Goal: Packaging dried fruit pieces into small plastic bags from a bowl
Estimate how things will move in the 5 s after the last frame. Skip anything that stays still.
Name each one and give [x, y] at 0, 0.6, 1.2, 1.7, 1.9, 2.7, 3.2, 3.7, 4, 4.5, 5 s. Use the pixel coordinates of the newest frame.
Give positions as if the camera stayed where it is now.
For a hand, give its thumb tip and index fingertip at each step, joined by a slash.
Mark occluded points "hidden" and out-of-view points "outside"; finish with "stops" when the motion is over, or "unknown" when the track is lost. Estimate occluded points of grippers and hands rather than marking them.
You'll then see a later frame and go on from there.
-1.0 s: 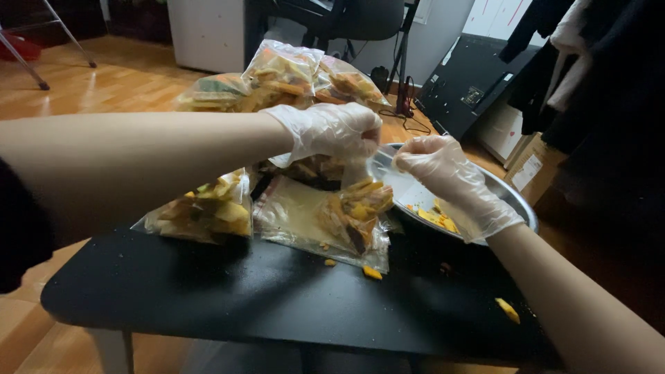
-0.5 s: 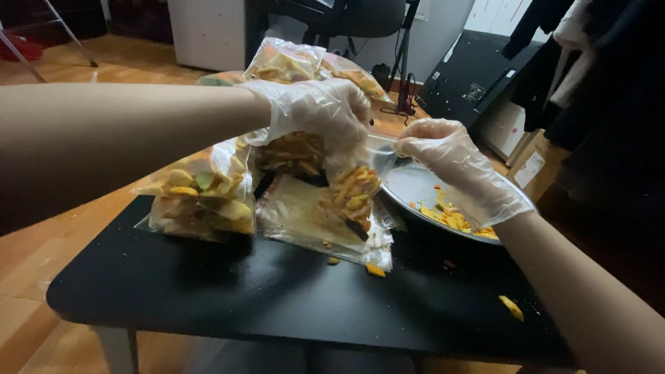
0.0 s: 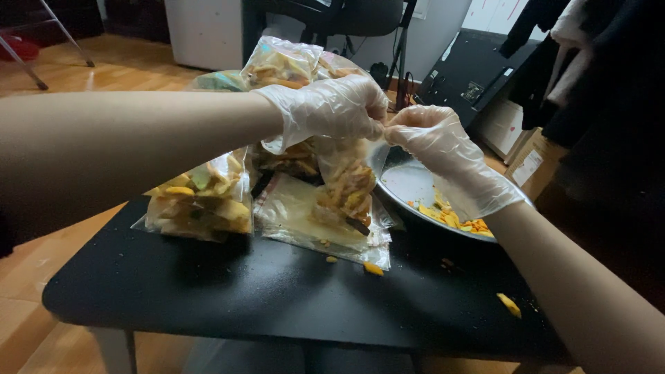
small clear zip bag of dried fruit: [349, 182] [356, 180] [358, 178] [364, 178] [363, 172] [358, 128] [361, 142] [361, 151] [362, 149] [369, 145] [370, 143]
left hand: [380, 146]/[382, 140] [375, 142]/[374, 126] [378, 138]/[373, 126] [359, 138]/[362, 126] [353, 136]/[357, 117] [367, 173]/[364, 161] [370, 152]/[363, 153] [363, 149]/[359, 148] [383, 175]/[360, 150] [376, 163]/[366, 147] [376, 168]/[366, 160]
right hand: [386, 136]/[382, 130] [390, 134]/[388, 130] [380, 135]/[378, 133] [380, 139]/[377, 137] [383, 131]/[378, 132] [367, 152]/[363, 139] [373, 167]/[368, 154] [367, 164]/[368, 155] stops

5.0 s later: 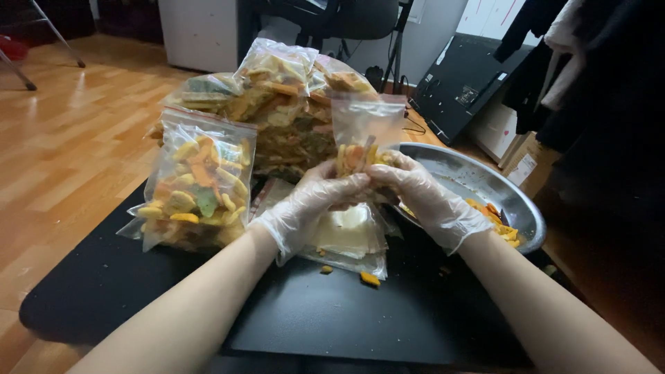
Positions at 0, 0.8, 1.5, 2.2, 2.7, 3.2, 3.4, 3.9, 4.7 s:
small clear zip bag of dried fruit: [366, 148] [380, 144] [367, 180] [371, 154] [360, 157] [375, 189] [375, 189] [365, 175] [362, 173]
left hand: [372, 174]/[361, 165] [382, 182]/[365, 160] [369, 154]/[363, 143] [368, 175]/[357, 178] [357, 172]/[345, 170] [371, 176]/[373, 156] [373, 195]/[355, 147] [373, 171]/[335, 144] [349, 175]/[358, 174]
right hand: [360, 172]/[364, 161] [385, 141]/[363, 148] [380, 163]/[376, 141] [352, 188]/[359, 172] [364, 186]/[368, 183] [376, 164]/[357, 174] [382, 165]/[354, 168] [375, 182]/[363, 183] [383, 185]/[373, 186]

